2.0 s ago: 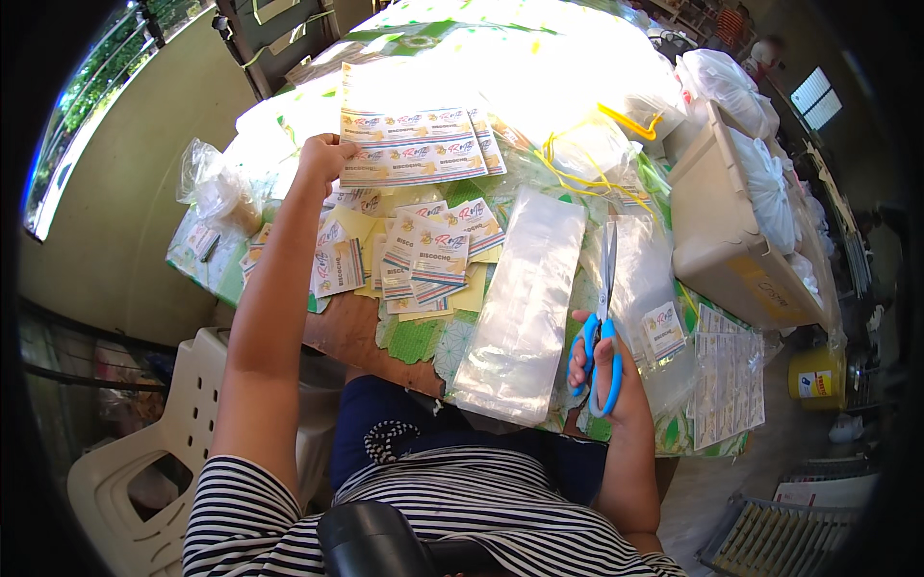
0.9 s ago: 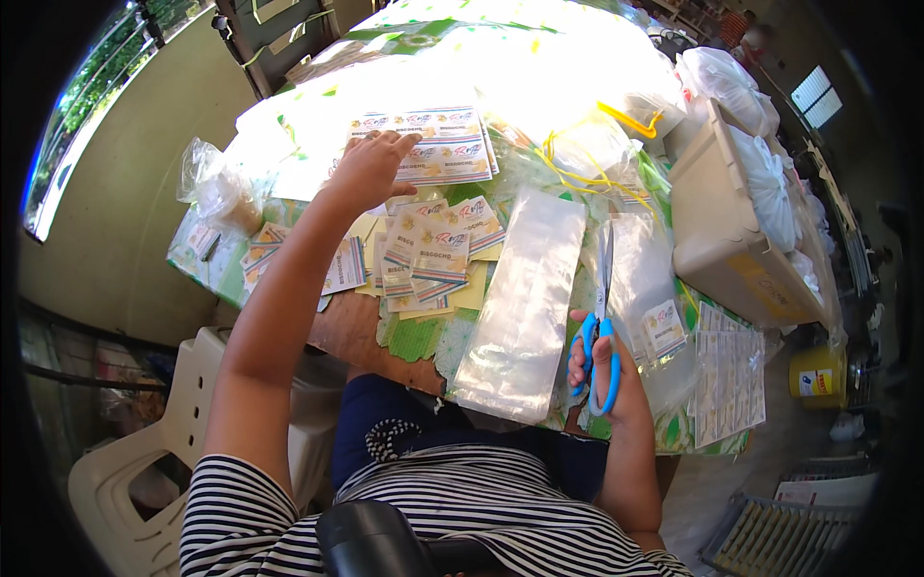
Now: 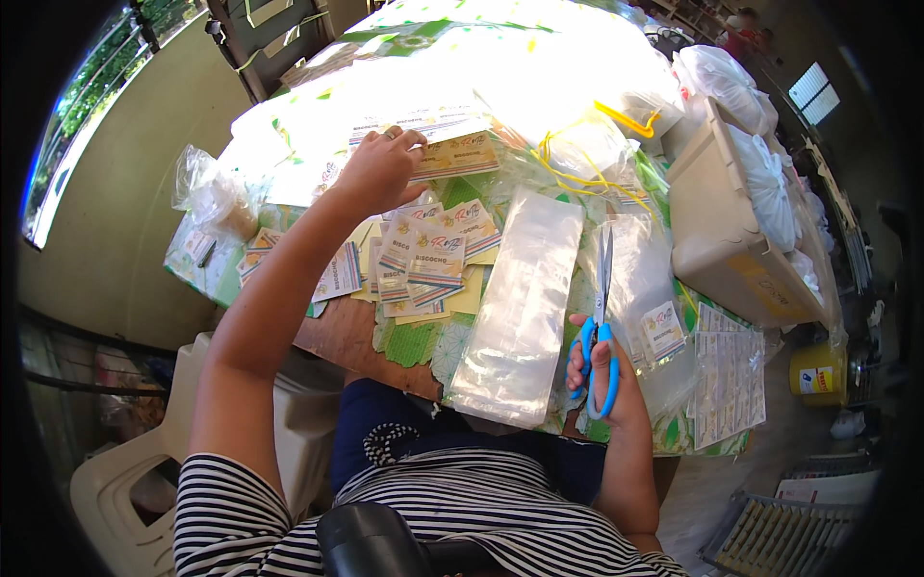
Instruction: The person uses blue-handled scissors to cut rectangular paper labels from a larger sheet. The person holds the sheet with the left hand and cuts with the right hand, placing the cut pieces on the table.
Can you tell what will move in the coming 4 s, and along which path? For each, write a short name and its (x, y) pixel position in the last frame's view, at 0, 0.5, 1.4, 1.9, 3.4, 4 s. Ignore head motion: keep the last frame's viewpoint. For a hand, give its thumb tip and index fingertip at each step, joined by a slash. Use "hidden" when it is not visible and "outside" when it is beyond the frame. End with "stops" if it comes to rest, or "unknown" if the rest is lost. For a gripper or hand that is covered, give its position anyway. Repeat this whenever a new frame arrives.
blue-handled scissors: (596, 327) (596, 327) (655, 306) (724, 258) (613, 284) (527, 299)
printed label sheet: (426, 121) (426, 125) (528, 286) (526, 179) (369, 112) (393, 126)
left hand: (412, 169)/(413, 161) (413, 165)/(414, 157) (521, 278)/(507, 205) (401, 195)/(387, 150) (282, 216)/(288, 193) (278, 242)/(286, 216)

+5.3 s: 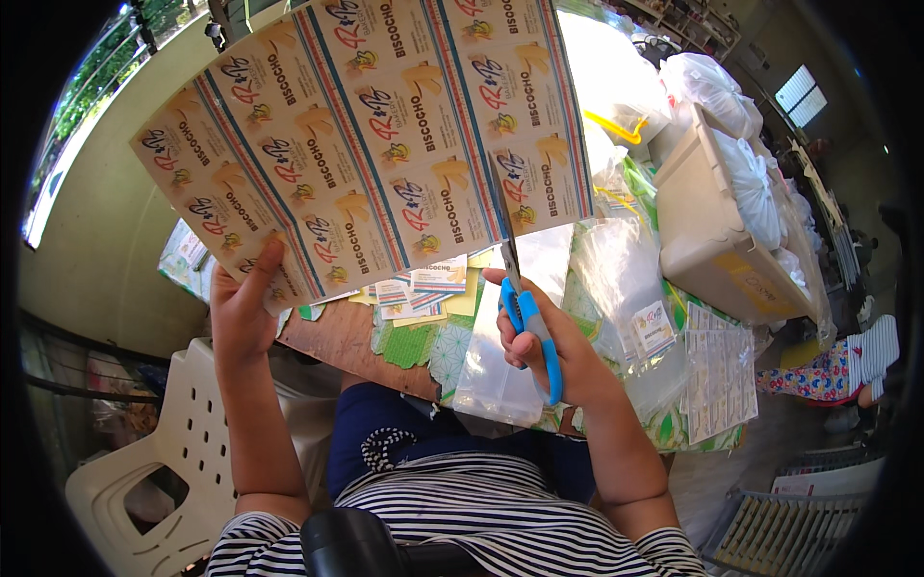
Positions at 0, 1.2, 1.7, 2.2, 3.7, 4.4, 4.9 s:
blue-handled scissors: (517, 291) (523, 283) (526, 279) (535, 274) (544, 263) (495, 307) (506, 297)
printed label sheet: (378, 137) (397, 168) (403, 173) (412, 202) (431, 260) (368, 122) (389, 131)
strip of printed labels: hidden hidden hidden hidden (557, 178) (526, 248) (526, 248)
left hand: (270, 248)/(275, 220) (297, 260)/(302, 236) (307, 266)/(311, 240) (321, 281)/(326, 256) (369, 307)/(376, 289) (316, 205)/(324, 187) (335, 214)/(344, 192)
right hand: (511, 348)/(492, 274) (502, 320)/(500, 284) (504, 313)/(501, 293) (506, 302)/(506, 280) (527, 270)/(511, 262) (489, 356)/(476, 298) (508, 352)/(484, 282)

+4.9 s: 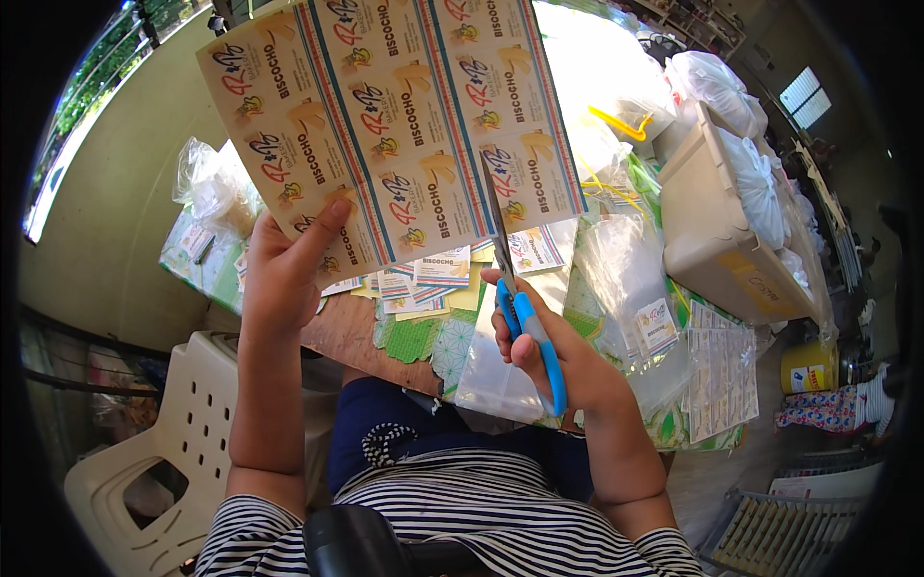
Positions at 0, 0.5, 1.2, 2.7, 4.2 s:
blue-handled scissors: (511, 291) (510, 288) (516, 280) (536, 270) (552, 263)
printed label sheet: (394, 123) (406, 131) (421, 143) (461, 195) (459, 246)
right hand: (512, 347)/(488, 277) (510, 340)/(484, 276) (496, 325)/(504, 254) (504, 292)/(512, 257) (529, 278)/(522, 250)

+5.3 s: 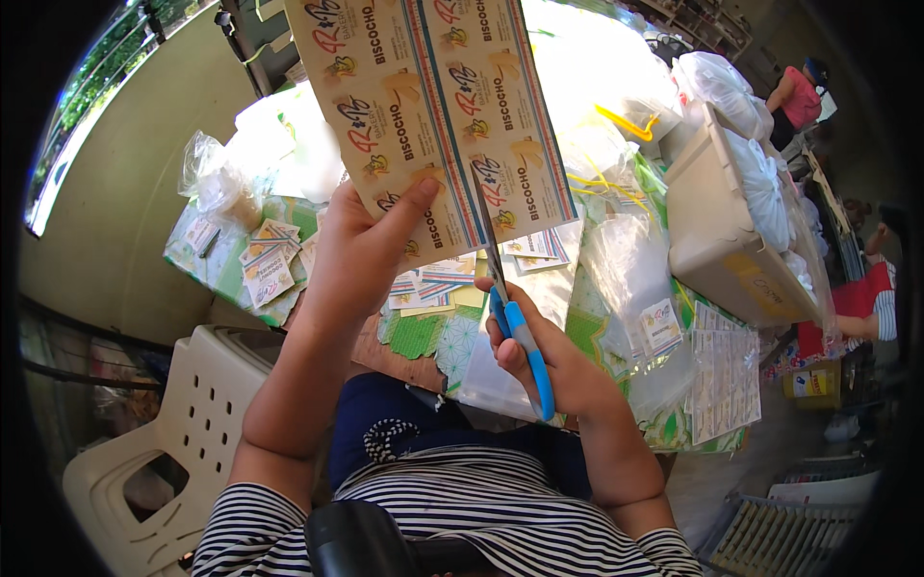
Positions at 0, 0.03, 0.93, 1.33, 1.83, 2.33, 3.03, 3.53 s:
blue-handled scissors: (502, 300) (503, 300) (500, 290) (501, 289) (498, 288) (509, 282) (520, 274) (524, 270)
printed label sheet: (430, 113) (431, 113) (423, 109) (421, 111) (424, 113) (457, 142) (482, 158) (495, 177)
left hand: (430, 182)/(438, 168) (430, 180)/(438, 166) (429, 175)/(439, 164) (427, 174)/(437, 165) (427, 183)/(433, 168) (454, 210)/(462, 191) (475, 237)/(480, 215) (484, 254)/(489, 235)
right hand: (489, 347)/(480, 285) (489, 346)/(479, 284) (485, 340)/(477, 278) (478, 340)/(478, 287) (478, 336)/(477, 276) (483, 322)/(486, 281) (497, 303)/(494, 262) (492, 301)/(498, 284)

